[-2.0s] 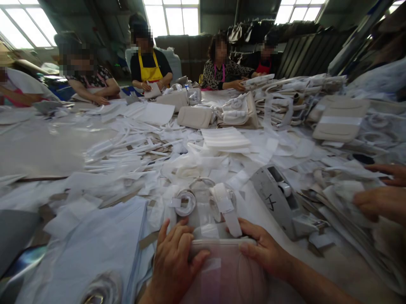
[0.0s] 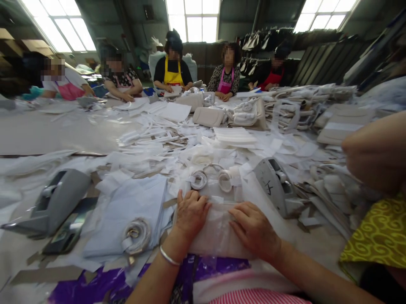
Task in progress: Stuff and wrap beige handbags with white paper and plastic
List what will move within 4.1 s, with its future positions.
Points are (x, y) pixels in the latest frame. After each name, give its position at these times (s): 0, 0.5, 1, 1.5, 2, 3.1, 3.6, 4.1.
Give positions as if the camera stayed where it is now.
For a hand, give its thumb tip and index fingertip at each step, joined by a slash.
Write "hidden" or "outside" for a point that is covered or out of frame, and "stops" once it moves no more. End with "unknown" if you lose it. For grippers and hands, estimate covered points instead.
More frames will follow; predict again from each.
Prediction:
beige handbag: (217, 228) (214, 230) (215, 236) (215, 235) (213, 228) (214, 221) (212, 214) (214, 213)
translucent plastic strip: (219, 224) (219, 224) (212, 228) (215, 248) (217, 255) (213, 231) (217, 235) (215, 228)
left hand: (210, 204)/(208, 201) (207, 209)/(207, 211) (201, 245)/(211, 229) (200, 261)/(214, 230) (204, 252)/(215, 237) (201, 232)/(220, 224) (200, 226)/(220, 217) (204, 227)/(221, 216)
right hand: (232, 220)/(228, 210) (230, 235)/(225, 218) (225, 273)/(224, 280) (227, 269)/(209, 246) (231, 262)/(208, 236) outside outside (215, 254)/(216, 251)

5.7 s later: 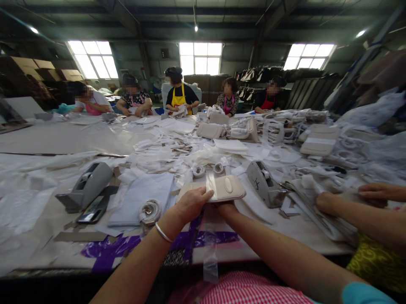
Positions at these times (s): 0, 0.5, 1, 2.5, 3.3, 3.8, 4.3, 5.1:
beige handbag: (212, 188) (211, 190) (210, 187) (213, 200) (211, 202) stops
translucent plastic strip: (210, 215) (211, 219) (211, 220) (213, 221) (211, 196) (211, 193) stops
left hand: (201, 201)/(213, 196) (208, 200)/(211, 194) (205, 196)/(209, 191) (211, 211)/(214, 203) (211, 207)/(211, 212) (209, 204)/(210, 207) (211, 190)/(210, 192) (209, 189)/(211, 191)

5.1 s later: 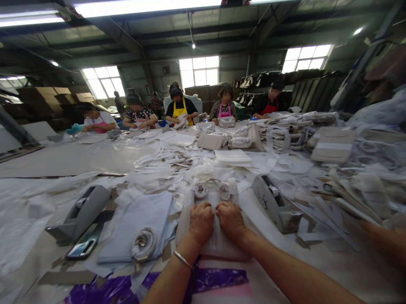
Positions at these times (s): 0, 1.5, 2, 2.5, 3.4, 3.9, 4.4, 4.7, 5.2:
translucent plastic strip: (214, 216) (214, 212) (212, 209) (215, 208) (214, 206) (215, 213) (212, 222) (213, 222) (213, 215)
left hand: (211, 213)/(213, 215) (212, 237)/(219, 223) (208, 237)/(218, 219) (207, 236)/(218, 219) (208, 239)/(217, 219) (213, 238)/(219, 222) stops
right hand: (219, 211)/(216, 214) (218, 232)/(210, 223) (221, 224)/(214, 215) (293, 197)/(289, 202) (306, 228)/(309, 239) (226, 222)/(226, 226) (215, 216)/(213, 216) (213, 216)/(211, 212) (214, 213)/(216, 206)

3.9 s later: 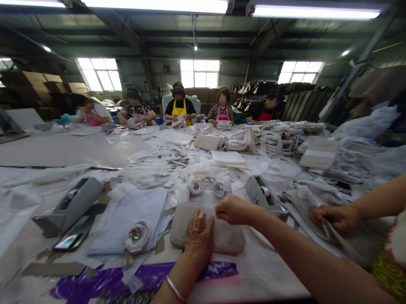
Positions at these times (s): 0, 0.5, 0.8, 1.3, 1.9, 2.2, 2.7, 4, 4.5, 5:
beige handbag: (207, 228) (207, 228) (207, 228) (207, 228) (207, 228) (208, 222) (198, 199) (198, 217) (196, 215) (198, 213)
translucent plastic strip: (209, 209) (206, 218) (207, 218) (207, 212) (208, 206) (210, 206) (209, 194) (219, 213) stops
long white foam sheet: (255, 220) (255, 220) (255, 220) (255, 220) (255, 220) (255, 220) (253, 200) (264, 222) (256, 229) (257, 243)
left hand: (206, 233)/(212, 218) (207, 231)/(213, 218) (206, 231)/(213, 218) (205, 233)/(212, 217) (202, 231)/(209, 214) (217, 245)/(224, 221) (203, 208)/(204, 193) (234, 213)/(235, 208) (226, 226)/(230, 211) (228, 212)/(228, 213)
right hand: (219, 217)/(219, 221) (209, 212)/(207, 212) (207, 212)/(206, 208) (208, 209)/(210, 203) (237, 200)/(235, 200) (238, 214)/(236, 212) (252, 221)/(251, 210) (264, 231)/(261, 225) (249, 238)/(249, 219) (247, 229)/(244, 226)

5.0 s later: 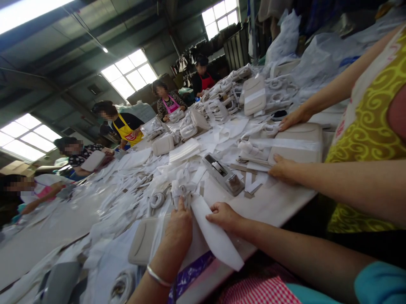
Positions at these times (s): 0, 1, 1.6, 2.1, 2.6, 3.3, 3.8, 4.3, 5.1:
long white foam sheet: (213, 230) (191, 228) (188, 232) (186, 234) (188, 236) (183, 227) (184, 223) (185, 223) (193, 217)
left hand: (181, 219)/(188, 214) (177, 222)/(185, 214) (177, 222)/(185, 212) (179, 224)/(184, 210) (176, 220)/(181, 207) (175, 220)/(180, 208) (180, 224)/(184, 211) stops
right hand: (208, 218)/(207, 215) (190, 210)/(192, 209) (186, 223)/(187, 224) (186, 230)/(186, 228) (194, 235)/(188, 227) (181, 234)/(188, 236) unknown

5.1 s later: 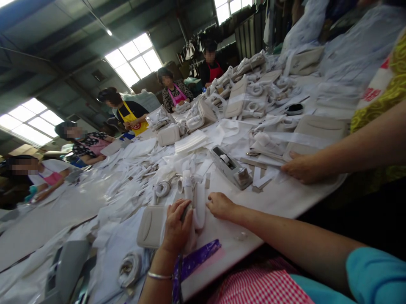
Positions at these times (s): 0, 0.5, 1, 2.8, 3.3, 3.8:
beige handbag: (163, 226) (171, 225) (175, 227) stops
translucent plastic strip: (164, 225) (163, 223) (167, 221) (154, 236) (163, 225) (163, 223)
long white foam sheet: (199, 207) (198, 208) (197, 213) (194, 221) (192, 214) (193, 214)
left hand: (188, 209)/(191, 203) (161, 196)/(155, 197) (166, 196)/(162, 201) (162, 202)/(157, 206) (164, 198)/(159, 202) (164, 198)/(160, 202)
right hand: (207, 204)/(206, 206) (203, 205)/(201, 202) (199, 207)/(195, 202) (195, 230)/(204, 237) (194, 222)/(197, 228) (195, 218)/(201, 223)

